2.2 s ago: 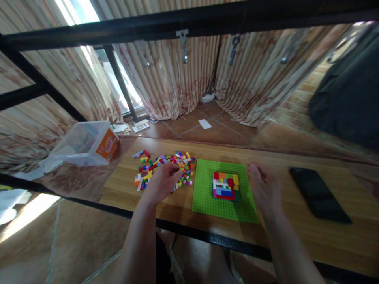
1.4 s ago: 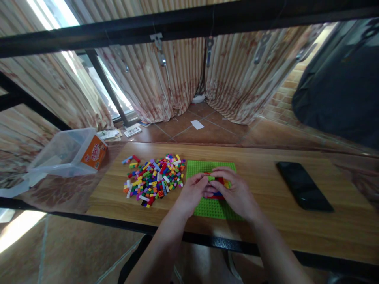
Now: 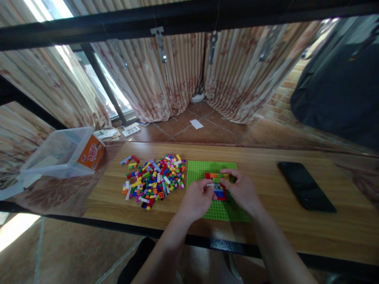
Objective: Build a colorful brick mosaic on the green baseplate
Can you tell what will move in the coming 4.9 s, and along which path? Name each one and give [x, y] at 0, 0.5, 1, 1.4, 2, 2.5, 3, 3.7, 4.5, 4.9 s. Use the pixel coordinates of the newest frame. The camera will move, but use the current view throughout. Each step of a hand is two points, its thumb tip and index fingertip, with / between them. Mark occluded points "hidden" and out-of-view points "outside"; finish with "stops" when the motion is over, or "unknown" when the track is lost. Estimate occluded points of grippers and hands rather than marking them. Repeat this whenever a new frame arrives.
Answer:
small lime green brick: hidden hidden hidden hidden hidden hidden [200, 184] [205, 181] [208, 183] [209, 185]
left hand: [213, 186]/[219, 190] [218, 192]/[216, 187] [219, 196]/[215, 183] [221, 198]/[215, 189] [146, 174]/[149, 170] [151, 173]/[152, 173] [201, 186]/[200, 184] [203, 187]/[208, 182] [205, 187]/[211, 180] [207, 186]/[211, 183]
right hand: [221, 177]/[219, 173] [221, 177]/[218, 173] [215, 177]/[218, 175] [215, 179]/[220, 176] [216, 179]/[222, 176] [216, 178]/[220, 175] [224, 174]/[221, 173] [225, 175]/[221, 174] [223, 176]/[221, 174] [230, 174]/[227, 172]

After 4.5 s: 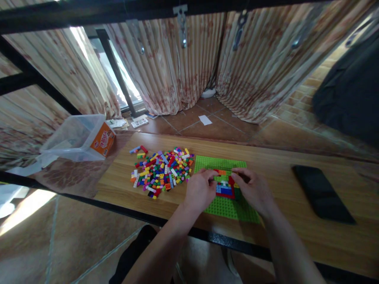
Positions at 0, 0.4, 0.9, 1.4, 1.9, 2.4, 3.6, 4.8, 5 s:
small lime green brick: [216, 179] [216, 181] [228, 185] [238, 184] stops
left hand: [212, 183]/[219, 177] [214, 182]/[219, 179] [228, 188]/[232, 186] [235, 187]/[240, 176] [227, 183]/[231, 174] [228, 185]/[233, 176] [231, 189]/[233, 175] [177, 164]/[177, 161] [164, 170]/[163, 167]
right hand: [232, 173]/[230, 171] [240, 172]/[236, 170] [244, 172]/[240, 171] [240, 188]/[234, 183] [235, 186]/[237, 183] [241, 176]/[237, 181] [242, 176]/[237, 183] [238, 184]/[239, 182] unknown

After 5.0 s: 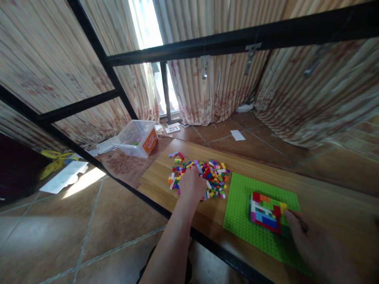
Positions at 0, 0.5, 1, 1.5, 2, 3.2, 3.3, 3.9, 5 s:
white brick: hidden [205, 172] [256, 202] [297, 207] [274, 206] [264, 207] stops
left hand: [199, 178]/[198, 175] [205, 176]/[208, 175] [267, 206]/[262, 204] [265, 204]/[265, 210] [259, 209]/[261, 206] [259, 209]/[264, 208] [260, 209]/[264, 208] [260, 211]/[264, 209] [231, 184]/[234, 183]

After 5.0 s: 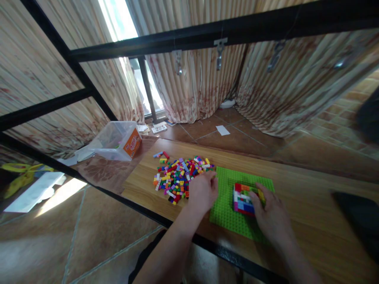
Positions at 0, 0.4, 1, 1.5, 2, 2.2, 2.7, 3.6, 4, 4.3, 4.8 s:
small white brick: hidden hidden hidden [248, 197] [238, 194] [238, 194] [240, 194] [240, 194] [236, 194] stops
left hand: [214, 179]/[218, 178] [204, 178]/[206, 174] [221, 178]/[224, 179] [250, 192]/[244, 190] [233, 190]/[239, 195] [234, 192]/[242, 195] [237, 195]/[246, 198] [238, 195]/[246, 200] [237, 199]/[245, 199] [221, 181]/[227, 179] [189, 169]/[188, 163]
right hand: [251, 192]/[254, 185] [253, 192]/[255, 186] [265, 190]/[260, 183] [243, 197]/[239, 190] [244, 193]/[243, 188] [243, 192]/[242, 188] [244, 192]/[244, 186] [244, 187]/[245, 184] [243, 187]/[242, 183] [265, 185]/[259, 183] [267, 191]/[264, 188]

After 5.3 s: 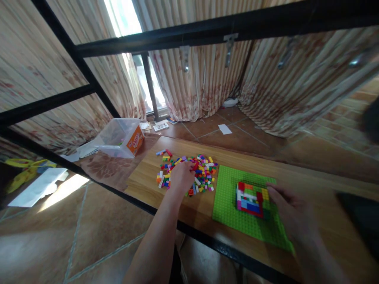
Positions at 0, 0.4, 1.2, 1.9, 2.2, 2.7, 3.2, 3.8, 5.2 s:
red brick: hidden [195, 165] [201, 162] [253, 199] [253, 199] [250, 196] stops
left hand: [191, 172]/[195, 168] [192, 169]/[195, 169] [201, 165]/[206, 164] [251, 198]/[253, 201] [248, 197]/[248, 200] [246, 196]/[245, 195] [248, 196]/[245, 197] [241, 189]/[243, 195] [199, 173]/[205, 170]
right hand: [269, 189]/[265, 187] [270, 188]/[266, 186] [273, 188]/[269, 185] [278, 187]/[273, 185] [274, 188]/[268, 186] [259, 194]/[260, 185] [258, 194]/[259, 185] [272, 189]/[264, 186] [265, 192]/[262, 189]

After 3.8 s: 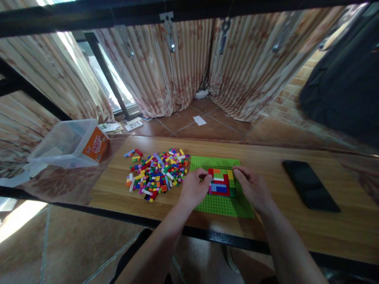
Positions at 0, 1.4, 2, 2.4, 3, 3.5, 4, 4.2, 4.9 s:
left hand: [210, 176]/[212, 181] [172, 168]/[177, 164] [213, 183]/[217, 183] [223, 187]/[222, 187] [223, 186]/[222, 186] [217, 182]/[218, 181] [217, 182]/[218, 182] [212, 177]/[216, 177] [174, 162]/[177, 157]
right hand: [235, 170]/[230, 169] [230, 174]/[229, 172] [231, 173]/[229, 170] [231, 173]/[228, 171] [226, 181]/[227, 168] [225, 181]/[226, 169] [225, 181]/[225, 169] [231, 176]/[228, 169] [232, 175]/[230, 171]

